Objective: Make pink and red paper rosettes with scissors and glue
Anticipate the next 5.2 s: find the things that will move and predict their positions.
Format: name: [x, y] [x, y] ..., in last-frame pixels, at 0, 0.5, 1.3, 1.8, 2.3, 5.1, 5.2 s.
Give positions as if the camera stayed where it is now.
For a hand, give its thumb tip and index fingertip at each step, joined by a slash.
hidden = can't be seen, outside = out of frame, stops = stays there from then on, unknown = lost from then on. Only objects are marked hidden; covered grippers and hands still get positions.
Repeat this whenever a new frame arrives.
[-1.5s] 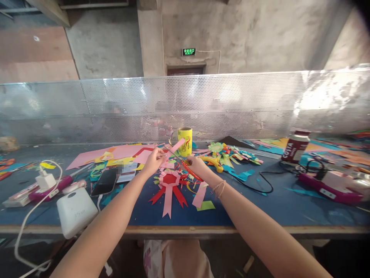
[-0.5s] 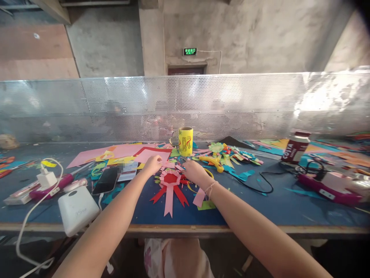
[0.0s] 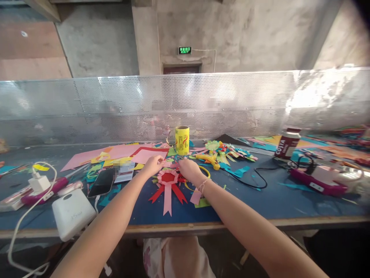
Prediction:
yellow hot glue gun: [210, 160] [210, 160] [210, 160] [210, 160] [210, 160] [211, 142] [209, 142]
pink paper strip: [165, 163] [164, 152] [151, 168] [157, 163] [159, 164] [164, 159] [165, 159]
short pink paper strip: hidden [175, 157] [178, 163] [177, 165] [177, 165] [180, 166] [180, 166]
left hand: [164, 163]/[164, 162] [168, 158]/[170, 153] [153, 165]/[151, 166] [153, 162]/[154, 161] [155, 167]/[154, 167] [167, 161]/[165, 157] [167, 160]/[164, 157]
right hand: [183, 166]/[181, 167] [178, 162]/[176, 157] [185, 164]/[181, 164] [181, 163]/[178, 164] [181, 164]/[177, 166] [211, 151]/[211, 148] [207, 150]/[210, 147]

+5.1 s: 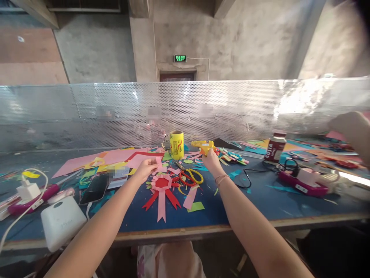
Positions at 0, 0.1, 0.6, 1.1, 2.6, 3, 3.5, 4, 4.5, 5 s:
yellow hot glue gun: [204, 147] [202, 147] [198, 145] [188, 148] [179, 155] [180, 154] [183, 155] [189, 161] [197, 168] [197, 168]
pink paper strip: [158, 164] [159, 163] [159, 163] [156, 158] [156, 157] [156, 157] [157, 158] [163, 163] [167, 166] [169, 166]
left hand: [161, 165]/[159, 162] [161, 165]/[158, 162] [161, 164]/[158, 162] [159, 159]/[154, 159] [157, 158]/[154, 160] [158, 158]/[154, 160] [158, 159]/[154, 160] [165, 164]/[161, 163] [169, 169]/[166, 169] [170, 171]/[168, 169]
right hand: [204, 155]/[204, 152] [200, 155]/[203, 151] [193, 151]/[198, 148] [187, 156]/[191, 158] [183, 161]/[185, 162] [184, 161]/[185, 161] [181, 162]/[187, 159] [178, 161]/[178, 158] [168, 165]/[170, 165] [169, 161]/[173, 166]

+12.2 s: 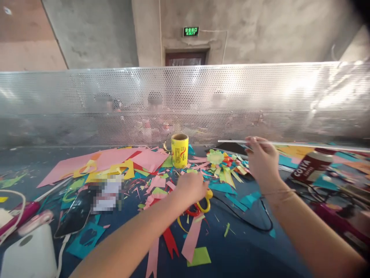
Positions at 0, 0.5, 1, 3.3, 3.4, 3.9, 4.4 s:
yellow hot glue gun: [208, 193] [193, 178] [193, 174] [180, 175] [179, 174] [173, 176] [172, 175]
long clear glue stick: [289, 144] [301, 174] [325, 180] [302, 208] [297, 206] [290, 189] [299, 195]
left hand: [205, 179]/[198, 179] [210, 188]/[205, 172] [198, 193]/[197, 187] [196, 192]/[181, 178] [195, 191]/[180, 178] [189, 187]/[175, 177] [186, 187]/[171, 174]
right hand: [249, 138]/[249, 140] [249, 155]/[244, 156] [241, 165]/[235, 167] [228, 183]/[223, 183] [228, 183]/[223, 183] [227, 175]/[223, 174] [219, 179]/[216, 177]

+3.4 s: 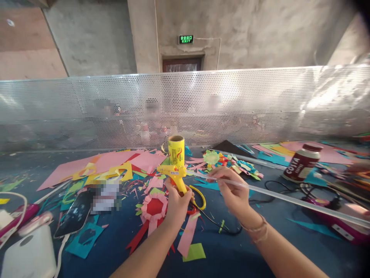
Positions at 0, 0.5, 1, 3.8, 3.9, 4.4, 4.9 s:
yellow hot glue gun: [175, 173] [169, 174] [168, 175] hidden [184, 180] stops
long clear glue stick: [277, 196] [272, 182] [281, 187] [246, 209] [247, 210] [256, 208] [264, 196]
left hand: [191, 189]/[177, 177] [184, 185]/[171, 176] [182, 186]/[168, 173] unknown
right hand: [218, 179]/[214, 179] [218, 172]/[214, 171] [212, 176]/[209, 174] [201, 183]/[195, 181] [200, 184]/[194, 184] [209, 187]/[201, 188] [211, 186]/[209, 183]

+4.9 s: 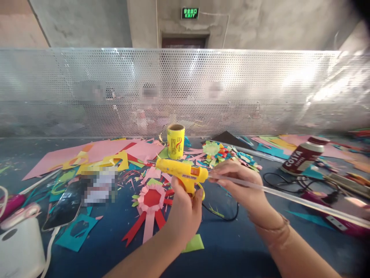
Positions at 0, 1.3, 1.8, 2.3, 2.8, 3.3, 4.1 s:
yellow hot glue gun: [184, 172] [191, 167] [230, 143] [202, 162] [199, 161] [194, 164] [196, 163]
long clear glue stick: [280, 195] [247, 187] [267, 181] [275, 193] [243, 173] [241, 176] [248, 180]
pink and red paper rosette: [151, 205] [151, 205] [151, 205] [151, 205] [151, 205] [152, 206] [151, 226]
left hand: [196, 189]/[182, 171] [203, 195]/[186, 168] [147, 199]/[159, 190] [145, 181]/[151, 176] [144, 179]/[146, 178] [150, 191]/[145, 188] [141, 179]/[142, 177]
right hand: [216, 181]/[215, 177] [189, 180]/[184, 176] [213, 149]/[216, 148] [194, 164]/[197, 160] [188, 168]/[193, 170] [185, 171]/[189, 173] [186, 171]/[190, 174]

